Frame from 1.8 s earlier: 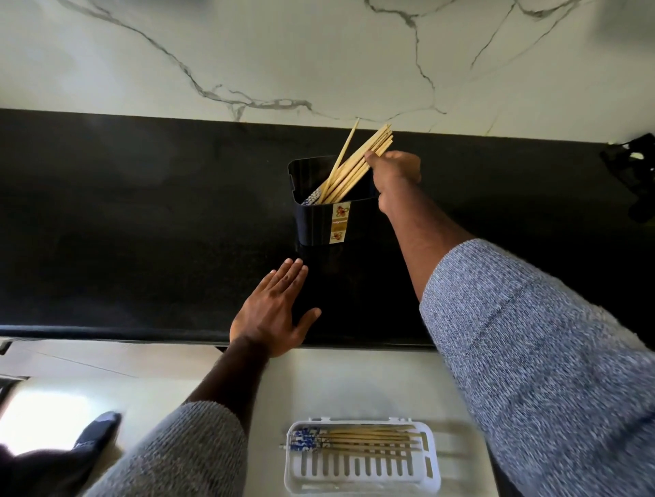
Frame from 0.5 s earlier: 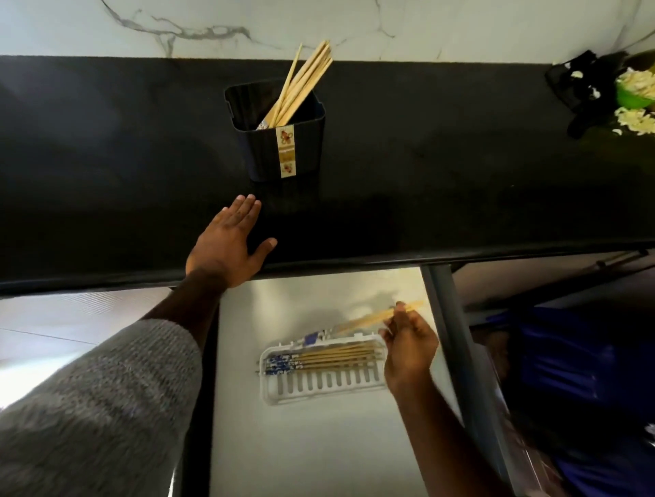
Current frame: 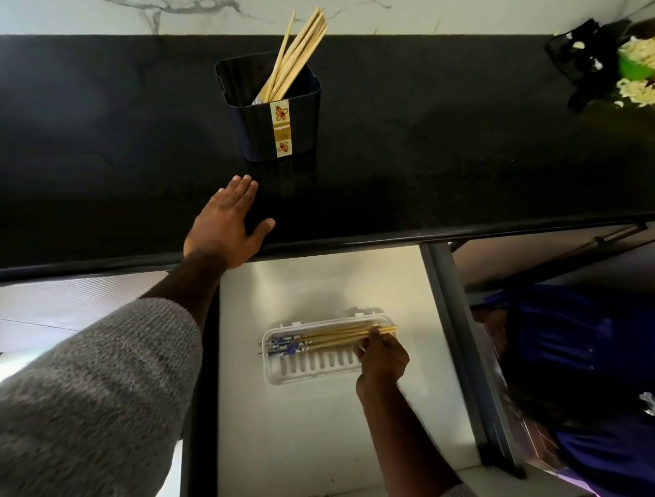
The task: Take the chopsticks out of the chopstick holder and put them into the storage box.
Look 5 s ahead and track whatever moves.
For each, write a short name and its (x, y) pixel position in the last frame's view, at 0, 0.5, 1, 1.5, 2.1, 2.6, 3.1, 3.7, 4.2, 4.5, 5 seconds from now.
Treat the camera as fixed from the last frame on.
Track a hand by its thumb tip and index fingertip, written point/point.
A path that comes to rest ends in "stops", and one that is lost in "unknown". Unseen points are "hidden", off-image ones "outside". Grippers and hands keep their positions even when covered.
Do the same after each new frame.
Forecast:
pair of wooden chopsticks: hidden hidden hidden hidden hidden (292, 70) (321, 55) (359, 213) (345, 334) (331, 339) (330, 342)
right hand: (371, 331)/(366, 333) (365, 329)/(360, 331) (362, 318)/(359, 311) (339, 170)/(336, 166) (307, 52)/(314, 63) (304, 42)/(306, 50) (362, 16)/(357, 22) (405, 203)/(401, 206) (380, 318)/(376, 325) (368, 325)/(366, 334) (365, 334)/(362, 337)

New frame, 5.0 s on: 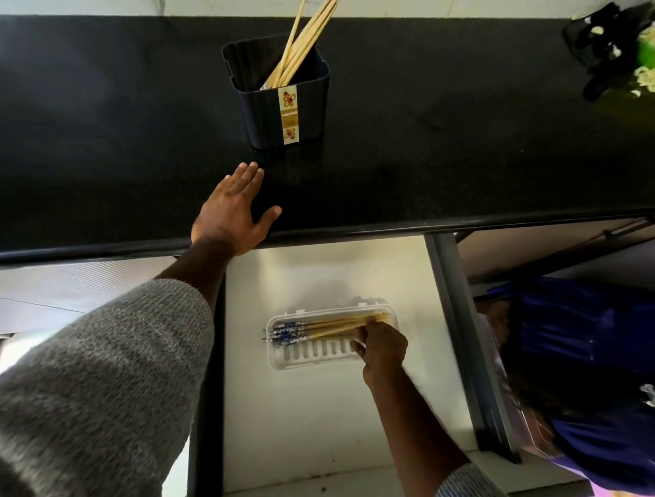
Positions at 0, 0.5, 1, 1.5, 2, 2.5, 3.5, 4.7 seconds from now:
pair of wooden chopsticks: hidden hidden hidden hidden (300, 57) (311, 39) (373, 266) (333, 332)
right hand: (368, 322)/(365, 324) (362, 308)/(359, 302) (338, 147)/(335, 148) (316, 40)/(325, 57) (305, 31)/(313, 41) (334, 4)/(334, 12) (411, 259)/(407, 260) (363, 332)/(361, 327)

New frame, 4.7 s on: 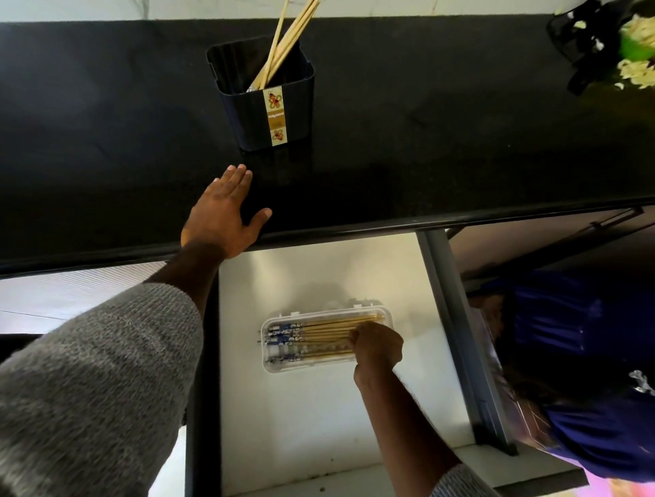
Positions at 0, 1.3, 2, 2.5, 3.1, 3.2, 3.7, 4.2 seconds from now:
pair of wooden chopsticks: hidden hidden (282, 52) (311, 32) (368, 113) (365, 155) (342, 327) (331, 334)
right hand: (358, 331)/(355, 326) (300, 33)/(305, 54) (292, 22)/(299, 32) outside/(334, 8) (412, 107)/(407, 107) (409, 150)/(406, 147) (377, 315)/(370, 323) (360, 326)/(355, 329)

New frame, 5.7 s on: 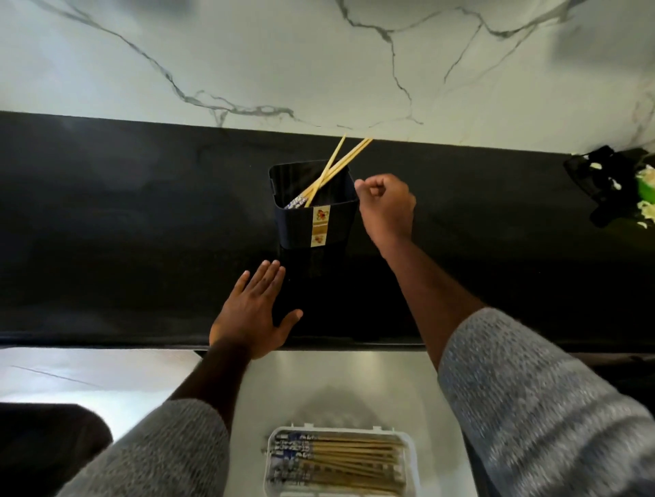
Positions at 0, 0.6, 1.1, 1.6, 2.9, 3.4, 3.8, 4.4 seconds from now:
pair of wooden chopsticks: (330, 174) (329, 174) (334, 174) (337, 173) (385, 411) (346, 462) (342, 473) (342, 473)
right hand: (359, 179)/(363, 184) (339, 160)/(344, 162) (345, 152)/(354, 159) (354, 148)/(357, 156) (426, 402)/(426, 410) (382, 447)/(380, 462) (377, 448)/(371, 448) (366, 260)/(358, 263)

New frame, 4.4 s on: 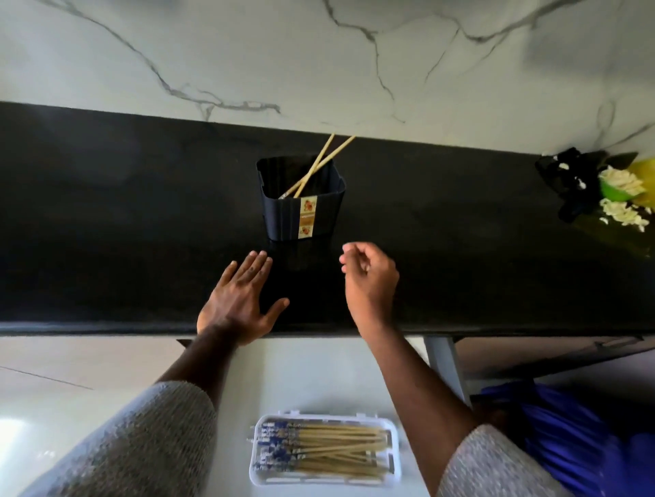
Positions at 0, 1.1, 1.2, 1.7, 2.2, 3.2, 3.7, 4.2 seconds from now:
pair of wooden chopsticks: (314, 168) (314, 168) (314, 168) (307, 165) (329, 157) (366, 379) (335, 431) (327, 434)
right hand: (350, 248)/(342, 251) (312, 147)/(321, 151) (311, 148)/(320, 153) (313, 138)/(322, 147) (353, 135)/(350, 138) (407, 374)/(404, 379) (388, 434)/(390, 441) (362, 435)/(363, 445)

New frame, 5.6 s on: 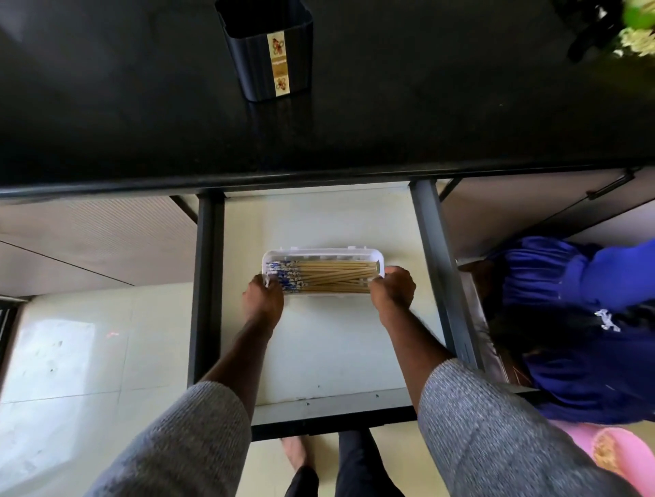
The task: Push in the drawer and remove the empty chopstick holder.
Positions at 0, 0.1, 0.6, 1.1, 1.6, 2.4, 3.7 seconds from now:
kitchen drawer: (327, 305) (327, 305) (327, 305) (326, 300) (330, 288) (322, 209) (317, 178)
left hand: (272, 277)/(271, 282) (280, 270)/(278, 277) (316, 319)/(300, 289) (328, 478)/(348, 432) (329, 472)/(330, 411) (310, 260)/(313, 220) (235, 14)/(227, 32)
right hand: (374, 281)/(376, 279) (377, 269)/(379, 266) (370, 308)/(364, 297) (368, 458)/(350, 432) (362, 456)/(355, 407) (331, 258)/(335, 220) (310, 29)/(316, 24)

